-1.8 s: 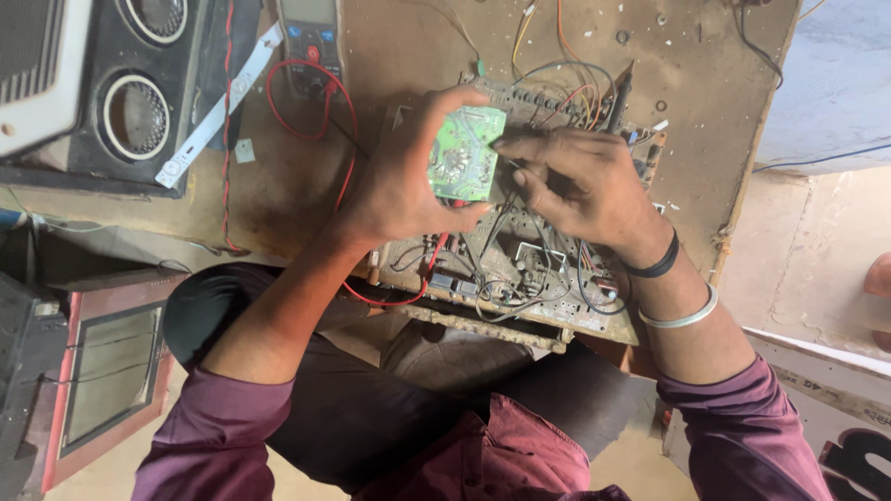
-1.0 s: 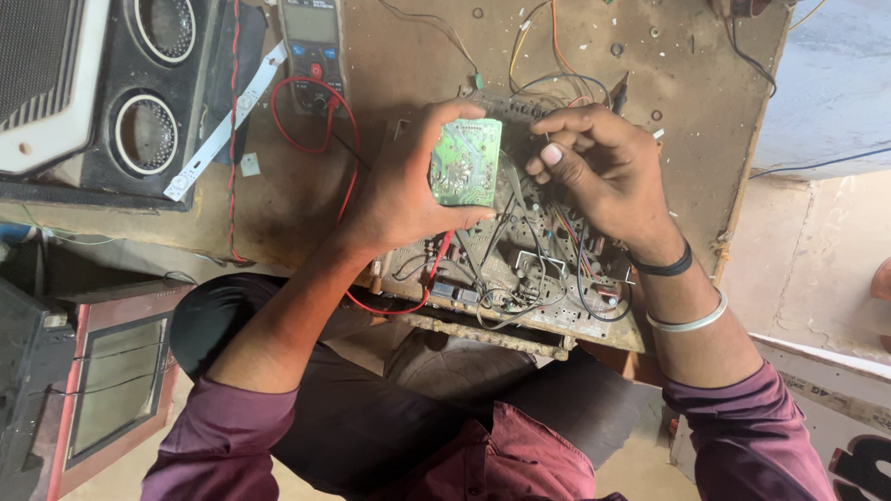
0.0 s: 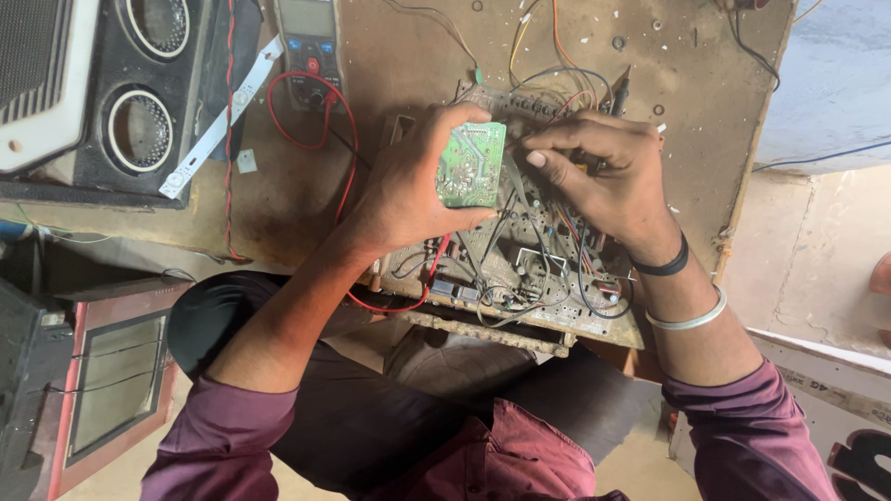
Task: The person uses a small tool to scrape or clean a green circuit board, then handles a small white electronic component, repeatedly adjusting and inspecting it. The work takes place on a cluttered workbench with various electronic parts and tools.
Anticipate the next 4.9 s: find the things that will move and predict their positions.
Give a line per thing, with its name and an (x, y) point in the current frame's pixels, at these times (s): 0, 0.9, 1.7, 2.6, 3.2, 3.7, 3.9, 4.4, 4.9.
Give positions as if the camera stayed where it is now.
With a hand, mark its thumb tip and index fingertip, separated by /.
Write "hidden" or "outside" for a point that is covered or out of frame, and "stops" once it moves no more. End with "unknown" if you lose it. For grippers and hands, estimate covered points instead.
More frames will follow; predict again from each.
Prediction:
thin metal pin tool: (523, 149) (523, 163) (504, 175) (495, 189) stops
left hand: (490, 214)/(480, 115) (483, 211)/(474, 97) (478, 219)/(492, 111) (484, 220)/(495, 119) (482, 217)/(485, 116) stops
right hand: (532, 156)/(532, 141) (530, 168)/(539, 158) (515, 181)/(512, 167) (503, 196)/(505, 183) (506, 197)/(506, 181) (502, 201)/(501, 189) (503, 197)/(505, 184) stops

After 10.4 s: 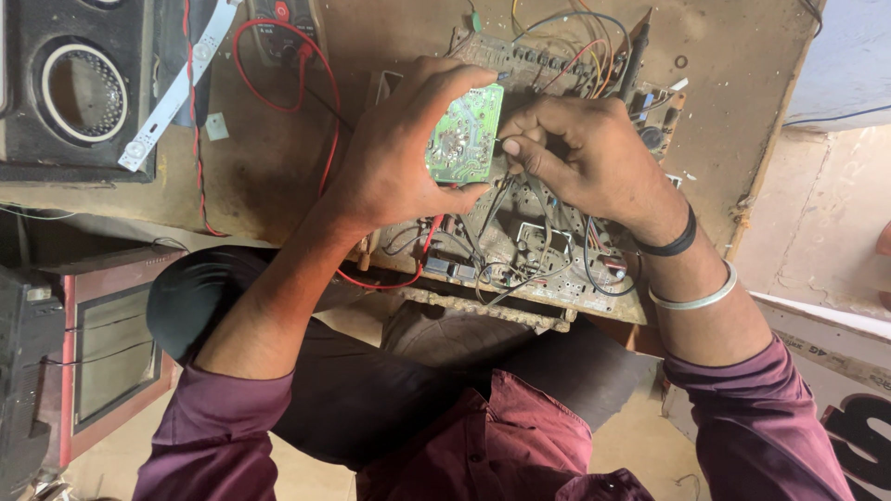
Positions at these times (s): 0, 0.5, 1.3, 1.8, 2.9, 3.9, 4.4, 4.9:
thin metal pin tool: (500, 141) (501, 139) (498, 154) (497, 154) (496, 153) (495, 155) stops
right hand: (509, 147)/(511, 137) (511, 149)/(514, 136) (510, 163)/(516, 157) (511, 162)/(516, 153) (509, 160)/(515, 150) (504, 163)/(511, 155) stops

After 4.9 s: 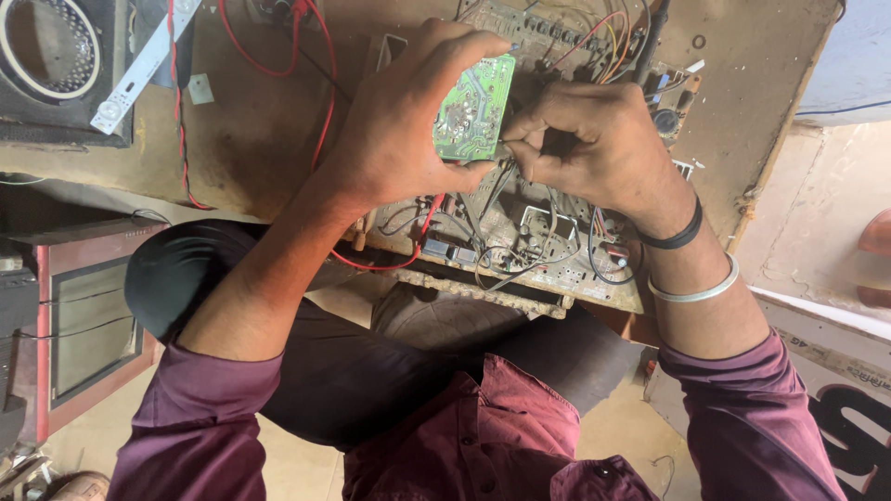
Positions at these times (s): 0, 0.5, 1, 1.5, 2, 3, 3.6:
right hand: (518, 147)/(522, 140) (513, 148)/(518, 142) (513, 147)/(515, 139) (511, 156)/(518, 144) (515, 152)/(518, 141) (511, 152)/(517, 143) (515, 139)/(523, 116)

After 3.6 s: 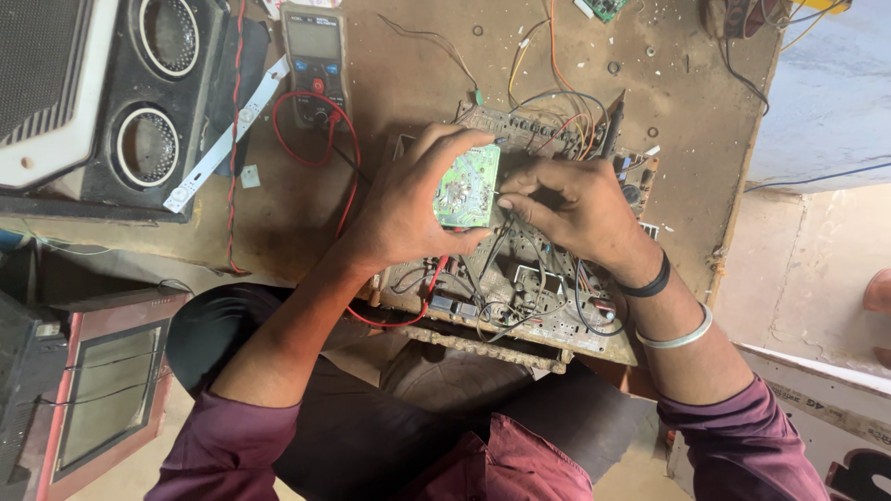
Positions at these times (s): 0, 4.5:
small green circuit board with white socket: (465, 185) (425, 163)
left hand: (482, 234)/(489, 133) (401, 149)/(383, 114)
right hand: (507, 204)/(512, 187) (490, 186)/(483, 154)

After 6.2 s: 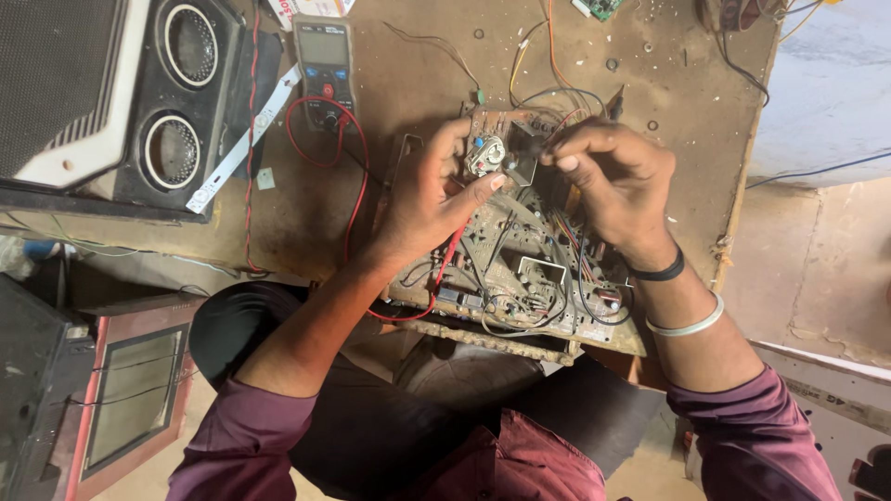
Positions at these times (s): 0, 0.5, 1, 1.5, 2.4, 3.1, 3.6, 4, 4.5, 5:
small green circuit board with white socket: (494, 149) (503, 159) (503, 159) (507, 159) (507, 154) (503, 165) (504, 165) (506, 156) (495, 146) (489, 143)
left hand: (497, 180)/(486, 128) (509, 192)/(500, 139) (511, 193)/(501, 140) (505, 191)/(492, 131) (507, 188)/(495, 126) (510, 195)/(505, 142) (511, 198)/(509, 143) (509, 187)/(495, 126) (498, 174)/(486, 126) (497, 180)/(481, 134)
right hand: (556, 158)/(558, 153) (529, 172)/(530, 158) (528, 173)/(529, 159) (519, 188)/(528, 101) (518, 185)/(525, 132) (520, 175)/(524, 164) (520, 174)/(523, 162) (515, 182)/(522, 144) (508, 188)/(509, 120) (503, 194)/(506, 122)

